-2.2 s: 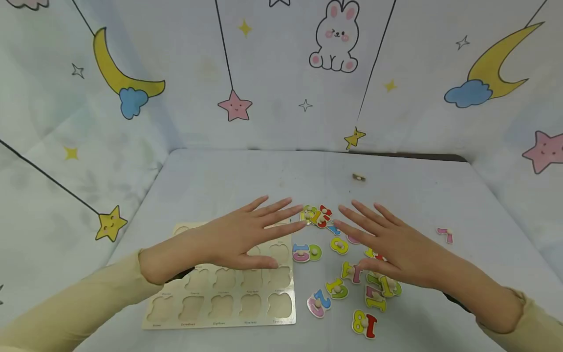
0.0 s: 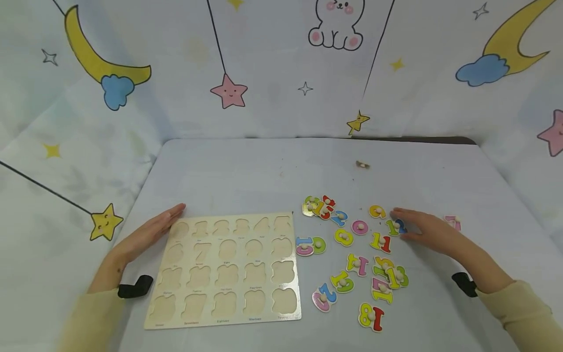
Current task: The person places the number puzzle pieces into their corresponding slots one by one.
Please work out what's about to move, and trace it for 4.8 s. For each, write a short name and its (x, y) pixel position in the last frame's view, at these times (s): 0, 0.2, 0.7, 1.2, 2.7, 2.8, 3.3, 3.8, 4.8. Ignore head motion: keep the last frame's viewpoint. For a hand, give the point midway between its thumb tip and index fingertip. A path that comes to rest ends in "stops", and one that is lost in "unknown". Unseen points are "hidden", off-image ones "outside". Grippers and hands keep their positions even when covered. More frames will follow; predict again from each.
green and blue number 12 piece: (397, 227) (397, 227) (397, 227) (397, 227) (397, 227) (395, 225) (400, 224) (391, 212) (210, 241)
left hand: (178, 212) (178, 215) (180, 223) (179, 225) (173, 237) unknown
right hand: (398, 229) (398, 229) (399, 229) (399, 228) (399, 228) (399, 227) (404, 226) (399, 208) (213, 234)

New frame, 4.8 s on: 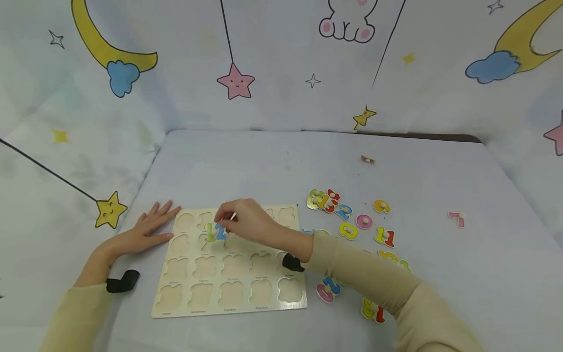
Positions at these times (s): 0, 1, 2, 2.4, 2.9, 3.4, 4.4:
green and blue number 12 piece: (216, 232) (203, 267) stops
right hand: (219, 225) (206, 260) (204, 264) (204, 265) (254, 228) (311, 219) (311, 238)

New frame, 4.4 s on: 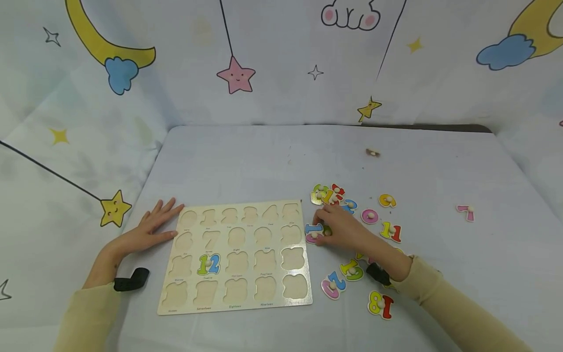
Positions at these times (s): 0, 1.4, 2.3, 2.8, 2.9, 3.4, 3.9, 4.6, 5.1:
blue and pink number 10 piece: (314, 234) (292, 225) (292, 235) stops
green number 9 piece: (327, 231) (327, 231) (327, 231) (327, 231) (327, 231) (327, 231) (328, 235) (327, 235) (303, 217)
right hand: (316, 235) (295, 219) (292, 231) (294, 233) (293, 232) (315, 232) (327, 236) (328, 234) (306, 213)

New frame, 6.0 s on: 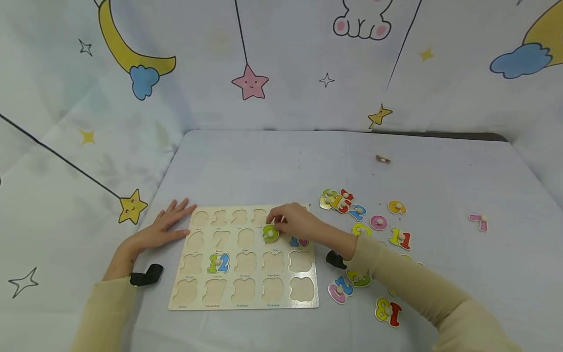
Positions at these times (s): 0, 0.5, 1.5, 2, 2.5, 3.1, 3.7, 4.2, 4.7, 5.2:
yellow number 8 piece: (362, 231) (362, 231) (362, 231) (362, 231) (362, 231) (362, 231) (362, 230) (361, 229) (335, 216) (269, 214)
right hand: (271, 227) (271, 232) (272, 233) (271, 236) (283, 232) (355, 225) (362, 233) (358, 233) (336, 214) (269, 208)

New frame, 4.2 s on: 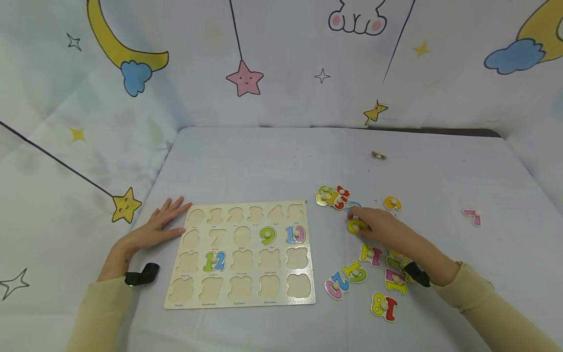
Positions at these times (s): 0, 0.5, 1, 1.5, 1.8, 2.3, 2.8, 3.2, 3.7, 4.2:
yellow number 8 piece: (357, 226) (331, 213) (265, 211) (240, 231) stops
right hand: (354, 229) (332, 211) (264, 206) (236, 227) (236, 231) (236, 231) (239, 231) (244, 224) (300, 232) (331, 273)

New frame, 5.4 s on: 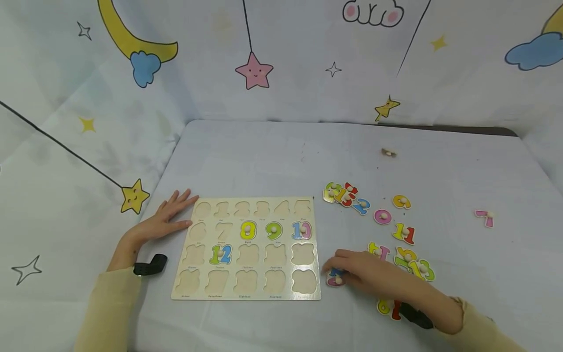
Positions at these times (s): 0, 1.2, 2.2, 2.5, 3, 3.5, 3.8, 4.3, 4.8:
blue and pink number 20 piece: (335, 277) (304, 281) stops
right hand: (331, 279) (297, 278) (296, 280) (297, 278) (334, 256) (359, 271) stops

